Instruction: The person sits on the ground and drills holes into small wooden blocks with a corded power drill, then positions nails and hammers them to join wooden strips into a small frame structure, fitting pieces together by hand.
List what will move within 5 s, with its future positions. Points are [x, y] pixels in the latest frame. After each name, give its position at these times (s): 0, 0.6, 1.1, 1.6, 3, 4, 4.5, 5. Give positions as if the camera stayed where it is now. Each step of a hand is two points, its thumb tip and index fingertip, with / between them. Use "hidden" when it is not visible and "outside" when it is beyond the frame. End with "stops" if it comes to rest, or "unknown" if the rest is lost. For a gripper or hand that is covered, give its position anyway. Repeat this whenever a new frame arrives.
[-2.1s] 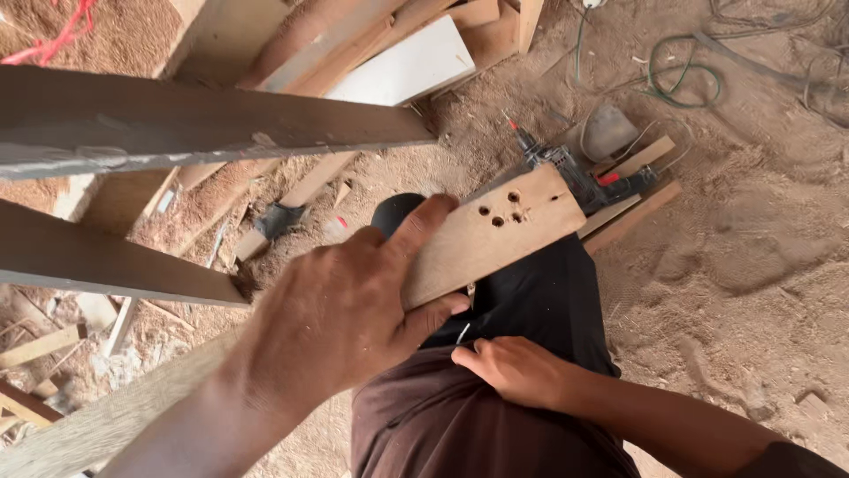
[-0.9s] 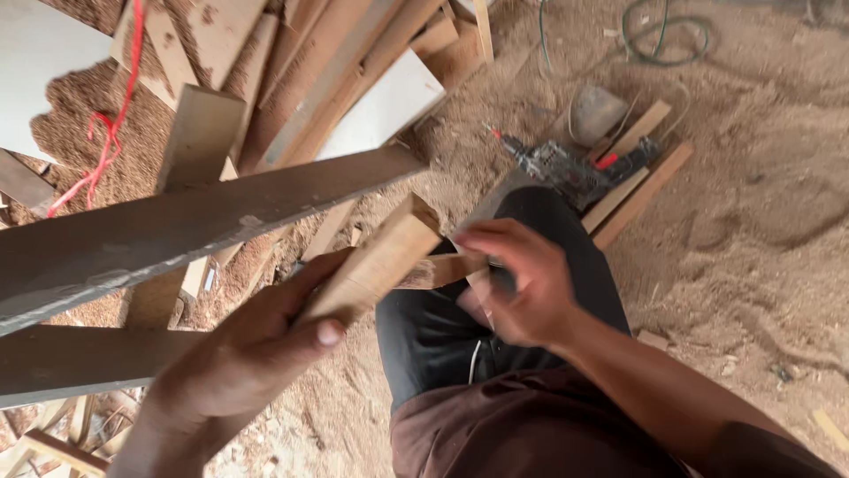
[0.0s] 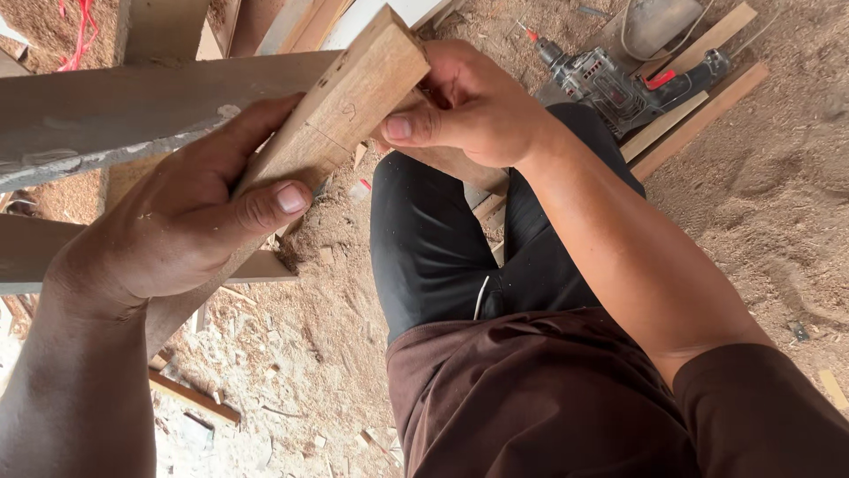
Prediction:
long wooden plank with drilled holes: [316, 139] [315, 132] [339, 131] [357, 134] [316, 108] [352, 129] [398, 173] [419, 182]
tapered wooden strip: [451, 159] [446, 160] [434, 180] hidden [440, 121] hidden hidden hidden
left hand: [300, 194]/[326, 119] [298, 190]/[318, 110] [341, 209]/[308, 103] [355, 206]/[310, 91] [314, 178]/[324, 79] [354, 197]/[316, 66] [395, 237]/[351, 117] [411, 246]/[381, 131]
right hand: [389, 137]/[375, 125] [386, 130]/[369, 116] [397, 162]/[375, 117] [428, 156]/[406, 117] [392, 128]/[356, 77] [409, 128]/[389, 88] [506, 66]/[479, 61] [618, 151]/[588, 127]

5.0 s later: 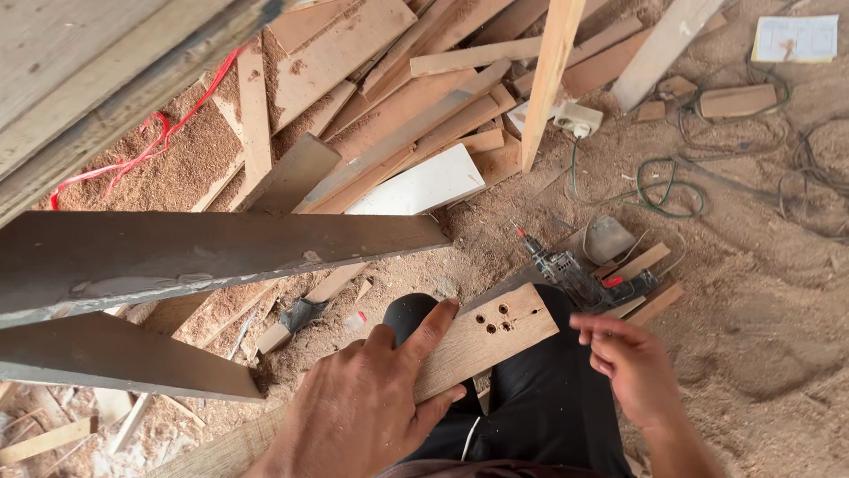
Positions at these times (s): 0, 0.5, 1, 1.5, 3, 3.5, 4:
steel nail: hidden [605, 294] [564, 257] hidden [519, 292] [512, 304] [508, 318]
left hand: [455, 395]/[442, 302] [471, 398]/[453, 312] [478, 396]/[454, 306] [478, 394]/[454, 301] [475, 395]/[451, 303] [468, 408]/[449, 315] [465, 413]/[444, 316]
right hand: [594, 338]/[571, 315] [566, 299]/[537, 272] [519, 278]/[504, 225] [512, 292]/[485, 281] [523, 312]/[483, 291] [515, 367]/[486, 307] [504, 344]/[475, 320]

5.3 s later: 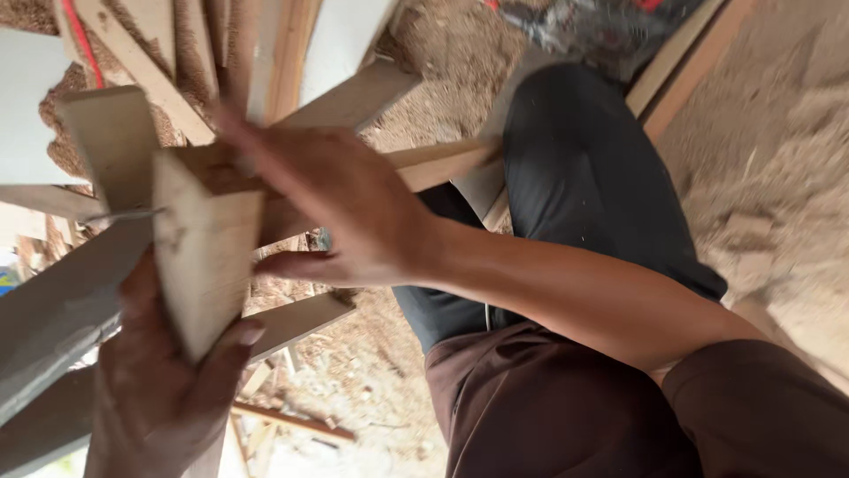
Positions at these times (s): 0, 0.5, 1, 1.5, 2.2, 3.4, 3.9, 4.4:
long wooden plank with drilled holes: [206, 272] [130, 286] [106, 295] [159, 336] [217, 304] [281, 256] [293, 265] [298, 298]
tapered wooden strip: [405, 170] [398, 172] [400, 169] [441, 164] [280, 224] [333, 283] [345, 370] hidden
steel nail: [123, 215] hidden hidden hidden [119, 277] [264, 182] [277, 200] [277, 229]
left hand: [252, 325]/[161, 233] [202, 342]/[134, 286] [183, 349]/[131, 283] [229, 361]/[143, 283] [264, 348]/[166, 257] [306, 315]/[246, 214] [324, 334]/[254, 216] [333, 356]/[252, 245]
right hand: [253, 271]/[234, 133] [198, 270]/[187, 183] [209, 273]/[178, 179] [239, 305]/[176, 247] [288, 273]/[225, 239] unknown

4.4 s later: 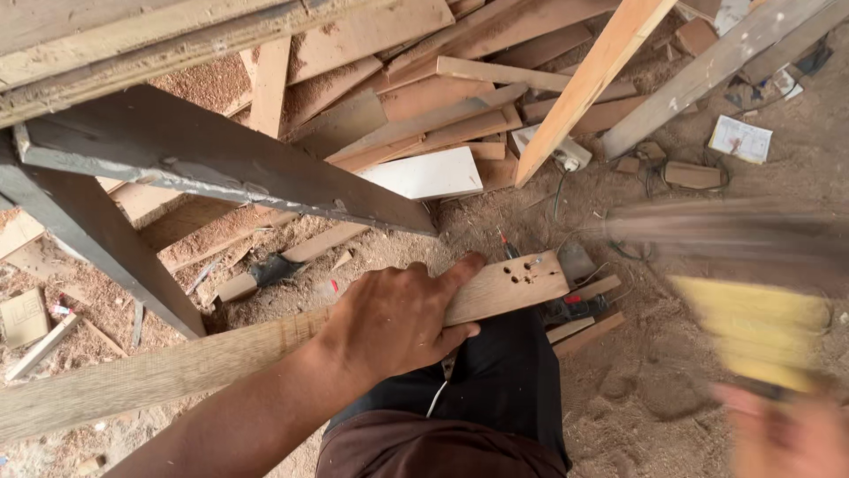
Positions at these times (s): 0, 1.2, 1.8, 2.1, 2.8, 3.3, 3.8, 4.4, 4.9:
long wooden plank with drilled holes: [484, 295] [473, 279] [423, 380] outside outside outside [509, 402] [480, 237] [416, 204]
tapered wooden strip: hidden [445, 355] [457, 329] [469, 393] [484, 412] [489, 386] [497, 333] [478, 277] [442, 236]
steel nail: [527, 266] [511, 249] [448, 362] outside hidden hidden [534, 390] hidden hidden
claw hammer with yellow handle: [756, 332] hidden [566, 286] [647, 370] [518, 384] [512, 351] [533, 309] [546, 251] [479, 237]
left hand: [480, 333]/[475, 257] [467, 321]/[458, 242] [400, 409]/[419, 337] outside/[459, 465] outside outside/[482, 436] [496, 412]/[486, 368] [487, 294]/[459, 238] [432, 250]/[441, 195]
right hand: [721, 375]/[737, 358] [734, 382]/[741, 364] [501, 346]/[488, 321] [593, 427]/[572, 410] [512, 454]/[499, 432] [518, 415]/[492, 398] [529, 336]/[500, 337] [499, 279]/[522, 260] [419, 252]/[462, 229]

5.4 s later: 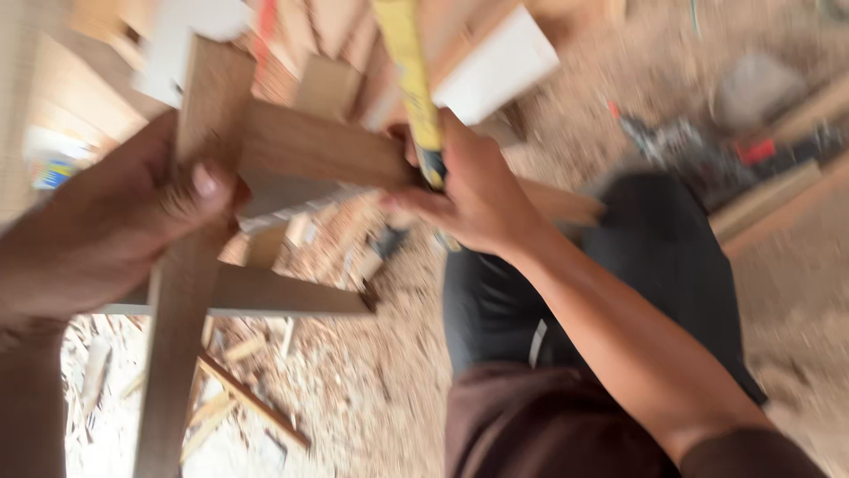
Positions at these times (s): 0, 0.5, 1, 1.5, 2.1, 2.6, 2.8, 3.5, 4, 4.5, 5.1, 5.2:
long wooden plank with drilled holes: [192, 239] [110, 265] [311, 259] [284, 148] [493, 244] [496, 217] [505, 200] [536, 189] [521, 177] [475, 156] [508, 171] [532, 176]
tapered wooden strip: [385, 159] [400, 149] [523, 183] [441, 137] [560, 295] [561, 285] [550, 289] [496, 311] [509, 304] [524, 235] [530, 259] hidden
claw hammer with yellow handle: [411, 80] outside [569, 84] [527, 54] [586, 183] [597, 148] [736, 63] outside outside [530, 56] [532, 78] [597, 85]
left hand: [198, 178]/[237, 169] [43, 166]/[210, 195] [339, 187]/[371, 159] [341, 222]/[285, 189] [509, 294]/[454, 225] [519, 273]/[456, 196] [527, 259]/[467, 192] [556, 266]/[494, 184] [548, 248]/[485, 168] [501, 215]/[443, 158] [530, 224]/[465, 159] [535, 235]/[480, 172]
right hand: [377, 202]/[416, 150] [403, 213]/[463, 123] [505, 225]/[559, 171] [444, 195]/[493, 165] [518, 227]/[530, 188] [553, 215]/[562, 181] [721, 156]/[711, 132] outside [756, 185]/[759, 160] [501, 181]/[526, 124] [525, 192]/[548, 127] [627, 159]/[633, 119]

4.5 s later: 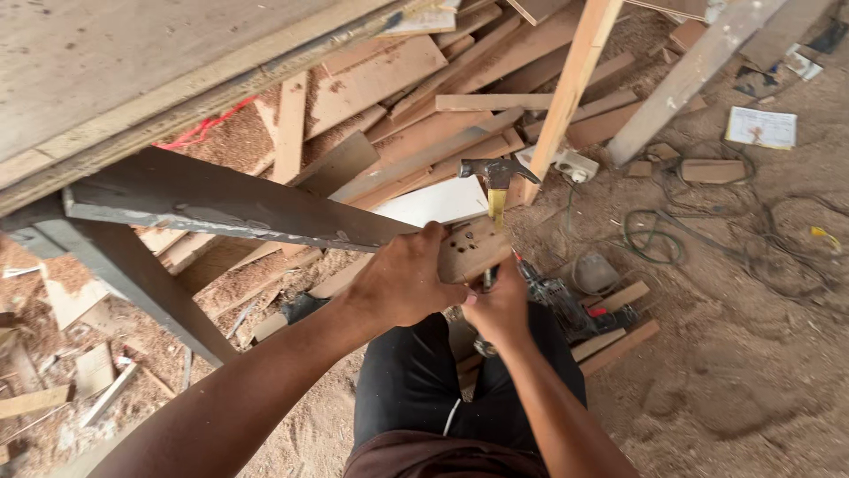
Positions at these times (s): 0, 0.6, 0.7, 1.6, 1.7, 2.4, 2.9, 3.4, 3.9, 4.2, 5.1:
long wooden plank with drilled holes: [462, 255] [477, 272] [492, 280] [495, 284] [502, 283] [497, 248] [488, 264] [494, 266] [367, 312] [356, 309] [413, 377]
tapered wooden strip: [462, 325] [467, 343] hidden hidden hidden [486, 305] [492, 312] [500, 303] hidden hidden [497, 264]
steel nail: [470, 235] hidden hidden hidden hidden [510, 228] [499, 244] hidden hidden hidden hidden
claw hammer with yellow handle: [496, 210] [498, 223] [533, 241] [605, 290] [745, 271] [529, 266] [521, 277] [592, 224] [541, 196] [554, 217] [629, 268]
left hand: [471, 298]/[435, 249] [486, 311]/[447, 256] [486, 320]/[456, 268] [498, 322]/[471, 265] [501, 326]/[473, 269] [495, 297]/[475, 236] [483, 313]/[466, 251] [496, 314]/[468, 253] [485, 275]/[482, 224] [493, 288]/[499, 215] [533, 327]/[512, 257]
right hand: [455, 281]/[482, 249] [477, 292]/[498, 255] [544, 288]/[547, 267] [664, 346]/[658, 292] [726, 350]/[716, 322] [501, 290]/[511, 278] [488, 291]/[492, 285] [550, 253]/[542, 232] [517, 245]/[518, 237] [521, 265]/[526, 257] [582, 333]/[592, 315]

